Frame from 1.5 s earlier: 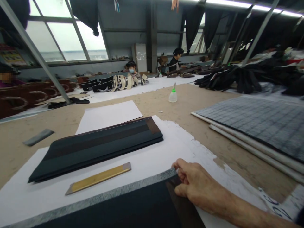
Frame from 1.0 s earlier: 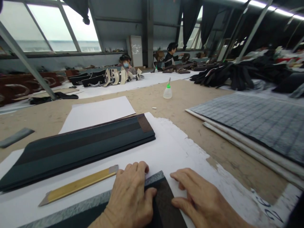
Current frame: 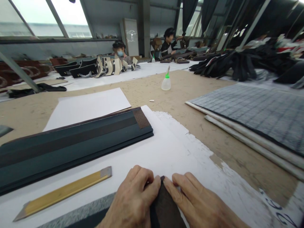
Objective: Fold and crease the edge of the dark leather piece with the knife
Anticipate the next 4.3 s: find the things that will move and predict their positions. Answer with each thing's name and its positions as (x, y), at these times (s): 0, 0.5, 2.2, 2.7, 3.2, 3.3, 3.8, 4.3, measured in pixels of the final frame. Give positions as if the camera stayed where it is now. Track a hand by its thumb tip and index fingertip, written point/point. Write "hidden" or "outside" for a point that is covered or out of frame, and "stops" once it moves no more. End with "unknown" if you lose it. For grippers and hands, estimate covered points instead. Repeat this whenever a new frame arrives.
yellow flat creasing knife: (65, 193) (65, 193) (65, 193) (65, 193) (71, 183) (86, 159) (178, 177) (165, 178)
dark leather piece: (90, 219) (91, 218) outside outside outside outside outside outside
left hand: (151, 188)/(164, 179) (159, 193)/(162, 184) (139, 199)/(149, 186) (152, 177)/(149, 180) unknown
right hand: (188, 198)/(165, 183) (187, 195)/(166, 180) (180, 198)/(161, 181) (113, 160)/(108, 166) (103, 168)/(94, 170) (116, 154)/(108, 156) (191, 173)/(173, 168) (176, 174)/(161, 174)

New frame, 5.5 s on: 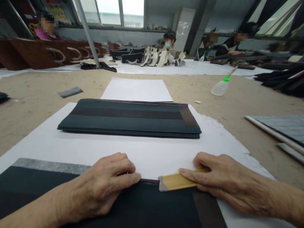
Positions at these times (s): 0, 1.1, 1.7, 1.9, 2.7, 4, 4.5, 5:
yellow flat creasing knife: (187, 181) (149, 173) (131, 171) (124, 171) (100, 168) (67, 164) (52, 163) (36, 163)
dark leather piece: (123, 209) (102, 205) (86, 203) (82, 205) (49, 205) outside outside outside
left hand: (127, 178)/(147, 180) (102, 175)/(120, 178) (79, 171)/(96, 176) (82, 172)/(98, 176) (53, 171)/(71, 173) (4, 169)/(25, 166) outside/(11, 166) outside/(14, 165)
right hand: (198, 184)/(179, 175) (166, 176)/(150, 170) (154, 173)/(136, 165) (147, 170)/(129, 164) (128, 167)/(110, 163) (102, 158)/(82, 159) unknown

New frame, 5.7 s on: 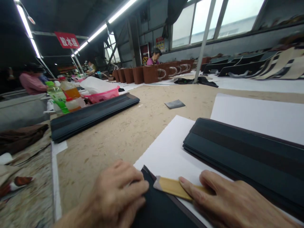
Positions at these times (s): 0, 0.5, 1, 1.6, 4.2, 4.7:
yellow flat creasing knife: (182, 190) (173, 180) (166, 174) (240, 195) (274, 224) (274, 224)
dark leather piece: (159, 211) (160, 207) (160, 203) outside hidden hidden
right hand: (209, 200)/(181, 181) (194, 188)/(172, 171) (187, 179)/(164, 168) outside/(261, 206) unknown

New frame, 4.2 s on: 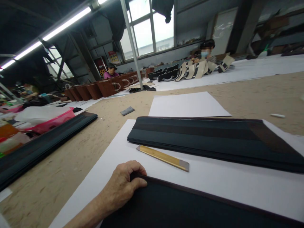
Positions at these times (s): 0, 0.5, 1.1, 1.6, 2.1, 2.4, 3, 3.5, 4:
dark leather piece: (190, 211) (187, 213) (153, 207) (148, 209) (150, 210) (155, 205) (149, 210) (155, 205) (150, 204)
left hand: (142, 180)/(144, 179) (143, 190)/(142, 185) (131, 184)/(137, 176) (141, 203)/(146, 196) (143, 204)/(144, 203) (142, 202)/(142, 203) (142, 203)/(141, 209) (140, 206)/(142, 202) (137, 198)/(145, 184)

